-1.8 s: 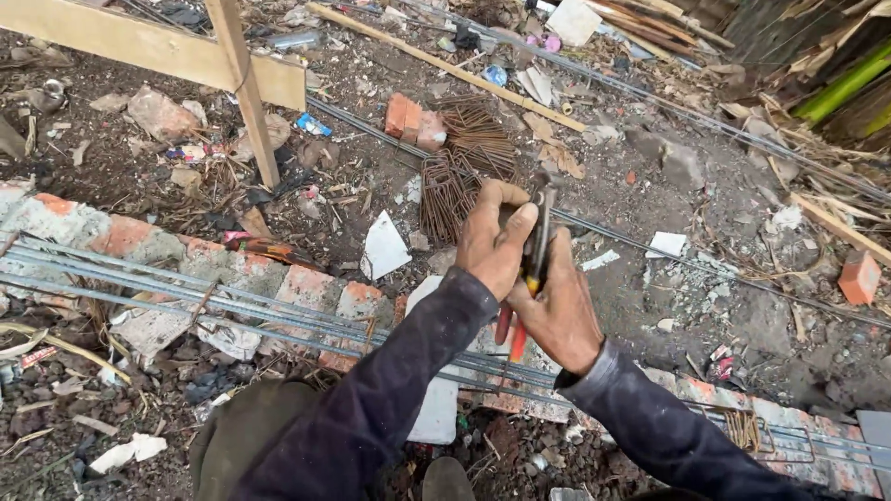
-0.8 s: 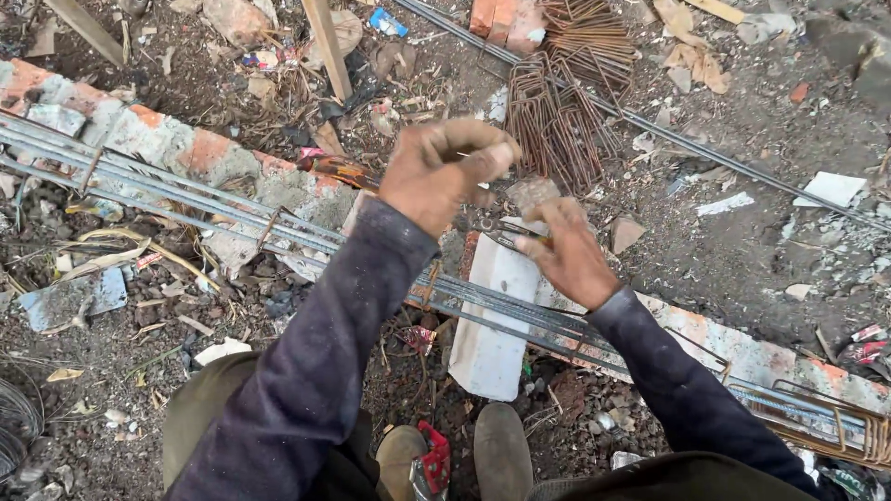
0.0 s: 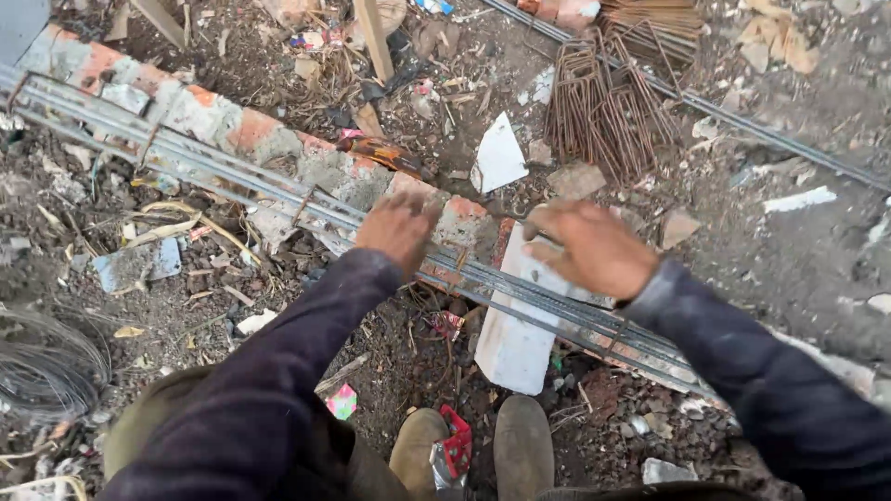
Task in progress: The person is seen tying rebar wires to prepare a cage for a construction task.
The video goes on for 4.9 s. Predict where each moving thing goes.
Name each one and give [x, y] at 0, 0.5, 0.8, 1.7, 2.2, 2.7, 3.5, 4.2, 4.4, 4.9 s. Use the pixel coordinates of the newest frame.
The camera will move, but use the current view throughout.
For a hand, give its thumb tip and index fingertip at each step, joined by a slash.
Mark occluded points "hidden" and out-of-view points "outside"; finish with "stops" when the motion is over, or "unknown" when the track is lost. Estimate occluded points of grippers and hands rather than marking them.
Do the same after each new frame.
long rebar bundle with stirrups: [522, 298] [518, 285] [522, 275] [533, 281] [528, 288] [531, 285] [534, 287] [541, 286] stops
left hand: [414, 233]/[431, 218] [433, 280]/[416, 239] [468, 265]/[440, 238] [454, 249]/[446, 238] [427, 245]/[422, 241] [431, 253]/[427, 238] [435, 263]/[433, 239] [435, 258]/[433, 239] [439, 261]/[435, 242] [433, 263]/[435, 246]
right hand: [531, 248]/[535, 240] [494, 269]/[502, 267] [494, 263]/[505, 253] [497, 227]/[491, 208] [479, 244]/[443, 225] [461, 229]/[444, 232] [456, 237]/[444, 244] [457, 233]/[444, 244] [455, 233]/[443, 244] [457, 229]/[453, 231]

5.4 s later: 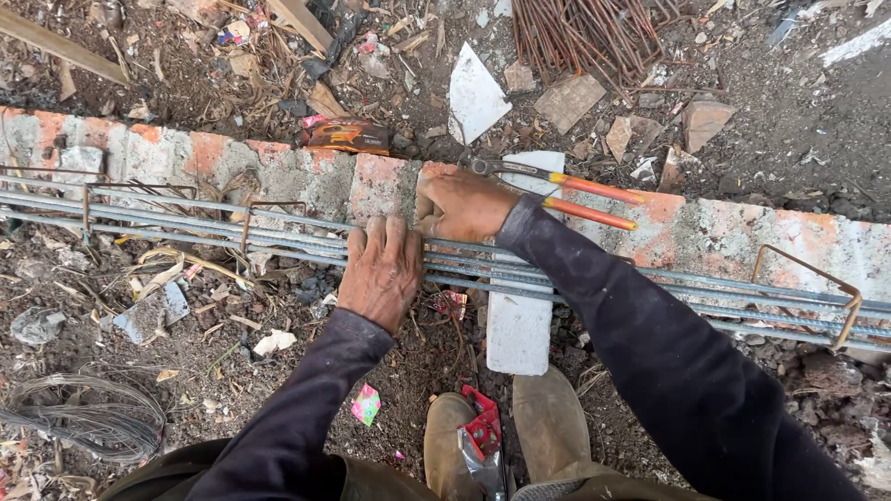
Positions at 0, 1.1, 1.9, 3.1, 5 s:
left hand: [408, 254]/[402, 230] [411, 223]/[415, 221] [415, 252]/[432, 225] [407, 249]/[425, 217] unknown
right hand: [424, 231]/[432, 214] [442, 212]/[452, 218] [446, 226]/[447, 222] [650, 268]/[659, 254] outside

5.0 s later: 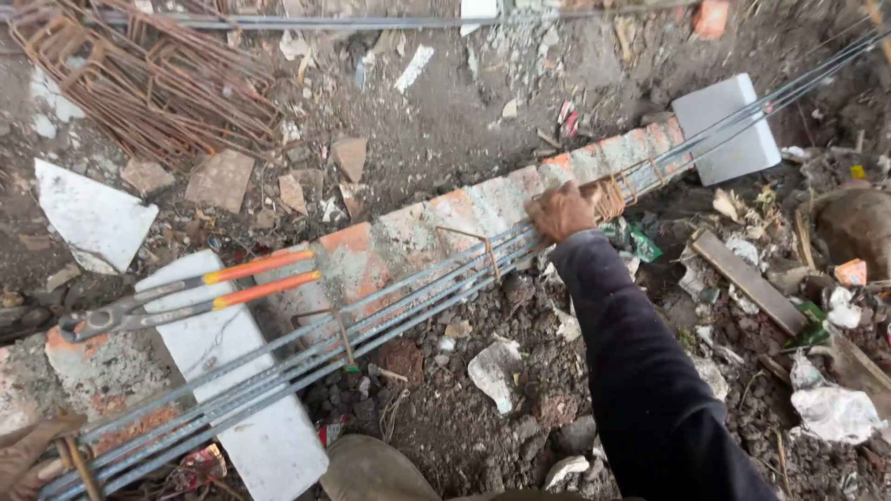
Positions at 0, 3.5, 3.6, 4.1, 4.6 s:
long rebar bundle with stirrups: hidden [505, 276] [505, 276] [505, 276] [744, 112]
right hand: [561, 218]/[549, 205] outside unknown

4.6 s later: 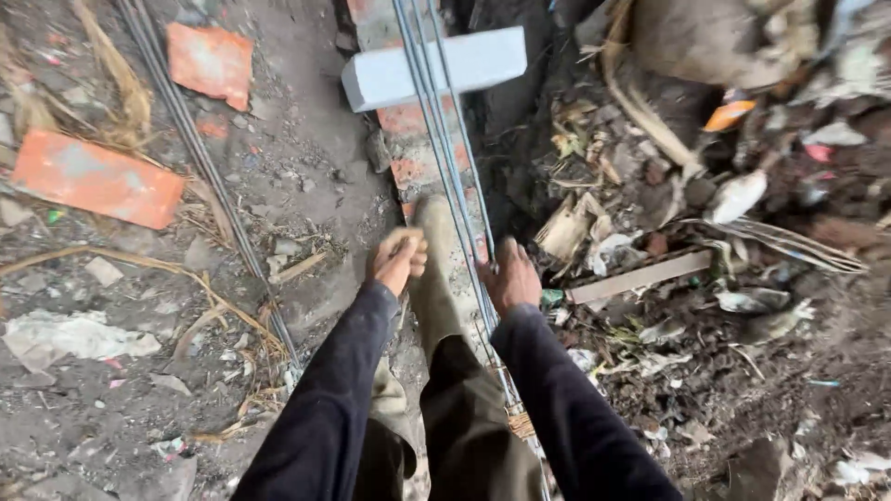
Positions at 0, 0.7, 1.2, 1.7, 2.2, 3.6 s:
long rebar bundle with stirrups: [487, 320] [457, 202] [462, 226] [490, 261] [492, 264] [458, 191]
left hand: [413, 239]/[419, 234] [418, 147]/[420, 149] [431, 136]/[435, 149] [445, 140]/[437, 142] [439, 138]/[426, 144] [421, 89]/[417, 101]
right hand: [475, 265]/[502, 254] [458, 235]/[471, 211] [468, 236]/[475, 224] [525, 236]/[522, 231] [476, 184]/[466, 197] [478, 177]/[474, 189]

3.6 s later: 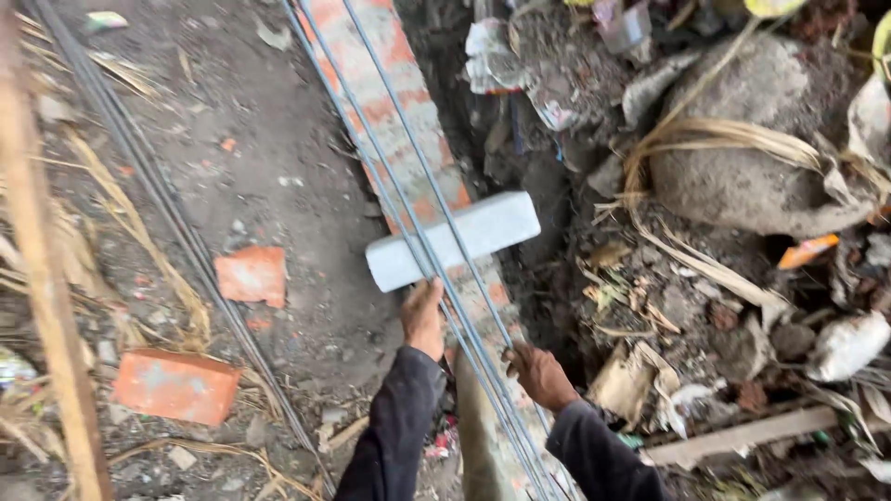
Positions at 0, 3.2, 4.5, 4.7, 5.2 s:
long rebar bundle with stirrups: [487, 369] [491, 333] outside stops
left hand: [434, 280]/[437, 281] [450, 296]/[437, 304] outside/[437, 500] outside outside
right hand: [507, 349]/[508, 355] [536, 372]/[540, 370] outside outside outside

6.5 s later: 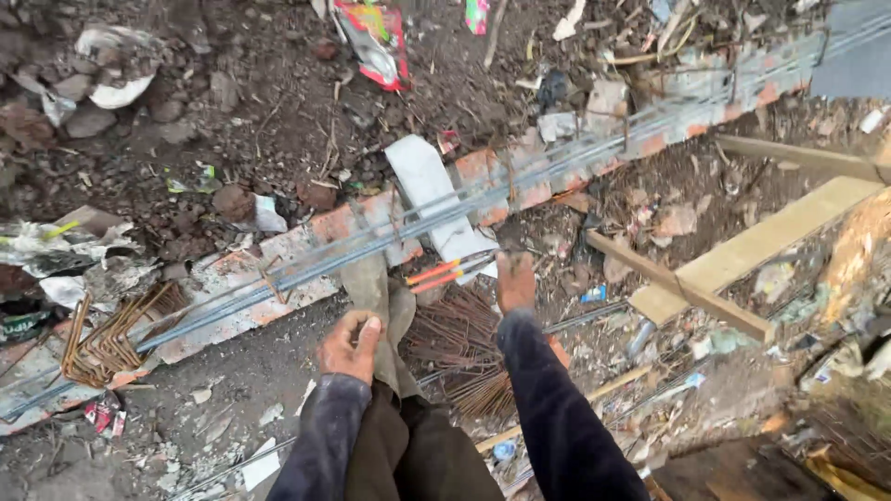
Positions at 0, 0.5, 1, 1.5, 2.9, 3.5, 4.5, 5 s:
long rebar bundle with stirrups: [425, 218] [425, 218] [425, 218] [401, 192] [435, 197] stops
thin tie wire: hidden hidden hidden hidden [589, 289] [554, 259] [559, 266] [546, 243]
left hand: [373, 316]/[375, 315] [487, 239]/[480, 212] [498, 211]/[485, 187] [512, 209]/[497, 188] [501, 209]/[499, 207] [496, 193]/[492, 191] [504, 204]/[502, 183] [507, 202]/[509, 197]
right hand: [497, 243]/[509, 246] [528, 202]/[528, 195] [539, 182]/[533, 185] [545, 164]/[534, 166] [537, 207]/[533, 211] [509, 199]/[510, 202] [513, 202]/[516, 205] [519, 200]/[520, 204]

